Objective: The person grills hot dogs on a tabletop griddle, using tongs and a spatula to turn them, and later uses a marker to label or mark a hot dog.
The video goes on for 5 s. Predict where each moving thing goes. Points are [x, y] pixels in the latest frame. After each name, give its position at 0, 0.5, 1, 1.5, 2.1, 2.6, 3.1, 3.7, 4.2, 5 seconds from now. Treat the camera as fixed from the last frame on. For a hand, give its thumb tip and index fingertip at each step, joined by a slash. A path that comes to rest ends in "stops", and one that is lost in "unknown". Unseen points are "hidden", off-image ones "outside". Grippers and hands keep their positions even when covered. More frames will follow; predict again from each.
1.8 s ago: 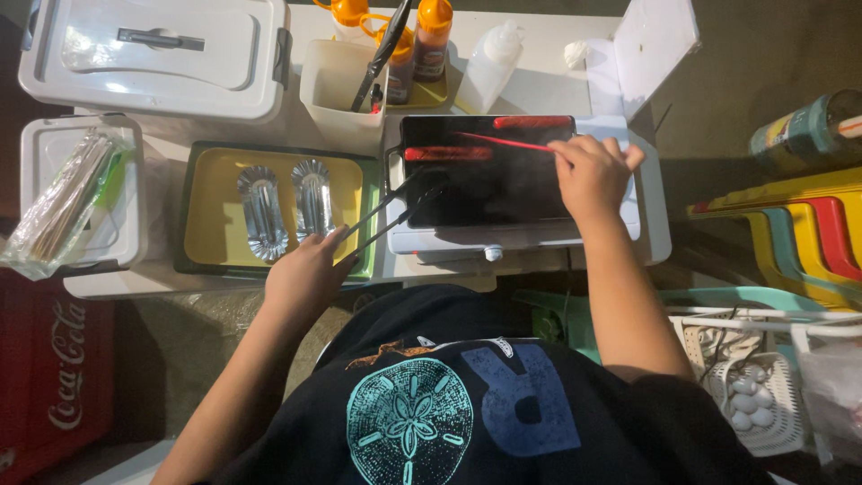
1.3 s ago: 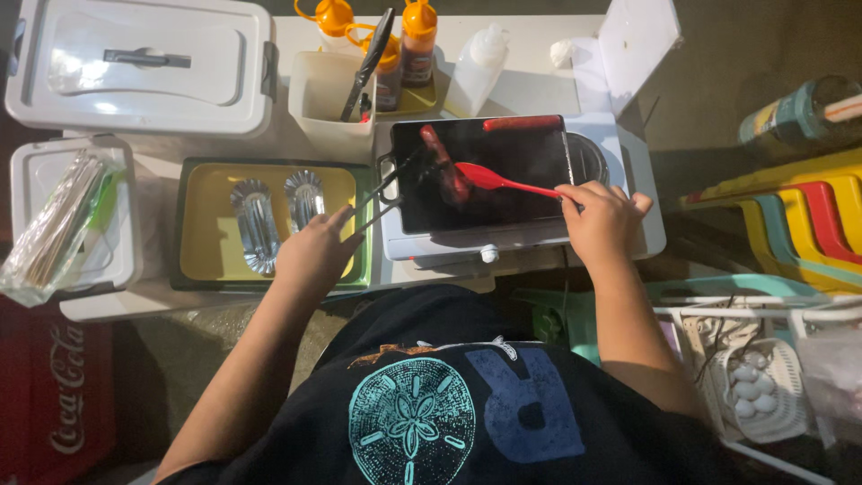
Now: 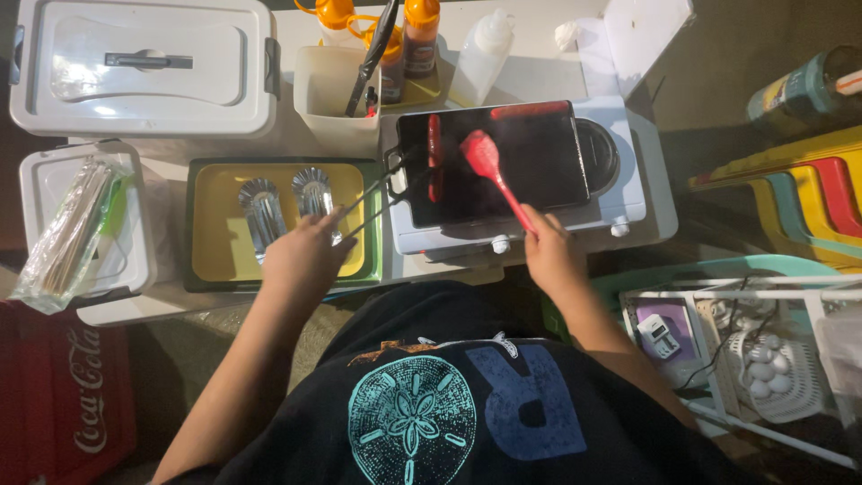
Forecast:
black-tipped metal tongs: [373, 202] [390, 193] [434, 190] [481, 193] [386, 217] [403, 206] [411, 206] [420, 208] [429, 203] [401, 201]
red silicone spatula: [502, 185] [535, 182] [543, 200] [546, 210] [460, 193] [498, 197] [463, 191] [497, 196] [508, 200] [554, 140]
red hot dog: [434, 158] [471, 158] [479, 157] [517, 166] [422, 168] [451, 169] [440, 164] [481, 172] [487, 161] [473, 168]
left hand: [354, 242]/[338, 209] [376, 236]/[364, 208] [410, 232]/[396, 233] [451, 236]/[438, 226] [370, 276]/[359, 271] [387, 259]/[373, 253] [383, 260]/[371, 254] [390, 260]/[377, 254] [400, 256]/[390, 248] [380, 248]/[365, 248]
right hand: [528, 231]/[524, 205] [554, 232]/[555, 205] [557, 252]/[560, 225] [551, 257]/[558, 228] [486, 245]/[477, 210] [510, 255]/[510, 216] [475, 262]/[474, 215] [488, 261]/[499, 220] [503, 261]/[512, 221] [568, 192]/[569, 162]

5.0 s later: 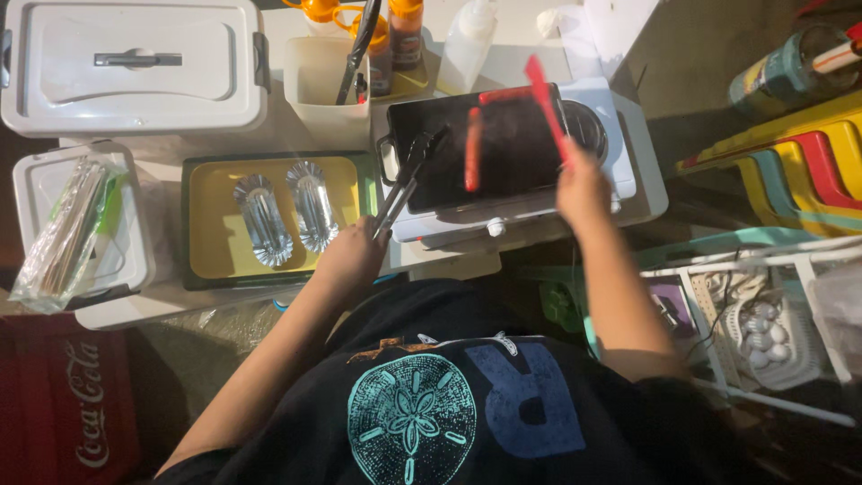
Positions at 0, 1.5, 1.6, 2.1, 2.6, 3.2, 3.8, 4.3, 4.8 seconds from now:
black-tipped metal tongs: [404, 185] [387, 180] [386, 183] [375, 188] [377, 185] [379, 187] [376, 187] [379, 188] [387, 183]
red silicone spatula: [552, 116] [449, 176] [449, 175] [560, 89] [555, 104] [585, 87] [569, 119] [551, 159] [504, 145]
red hot dog: [473, 150] [408, 147] [408, 148] [399, 148] [408, 140] stops
red hot dog: [509, 94] [509, 94] [509, 94] [509, 94] [509, 95] [513, 106] [505, 119] [498, 117] [445, 142]
left hand: [386, 233]/[370, 234] [373, 234]/[361, 231] [372, 235]/[360, 233] [366, 239]/[353, 236] [366, 237]/[353, 233] [368, 238]/[357, 234] [360, 239]/[351, 237] [360, 242]/[350, 236] [365, 246]/[356, 236]
right hand: [568, 166]/[568, 137] [475, 230]/[468, 193] [476, 229]/[467, 192] [597, 110]/[582, 98] [613, 119]/[594, 111] [640, 118]/[622, 103] [617, 153]/[604, 130] [561, 217]/[563, 186] [529, 195]/[526, 165]

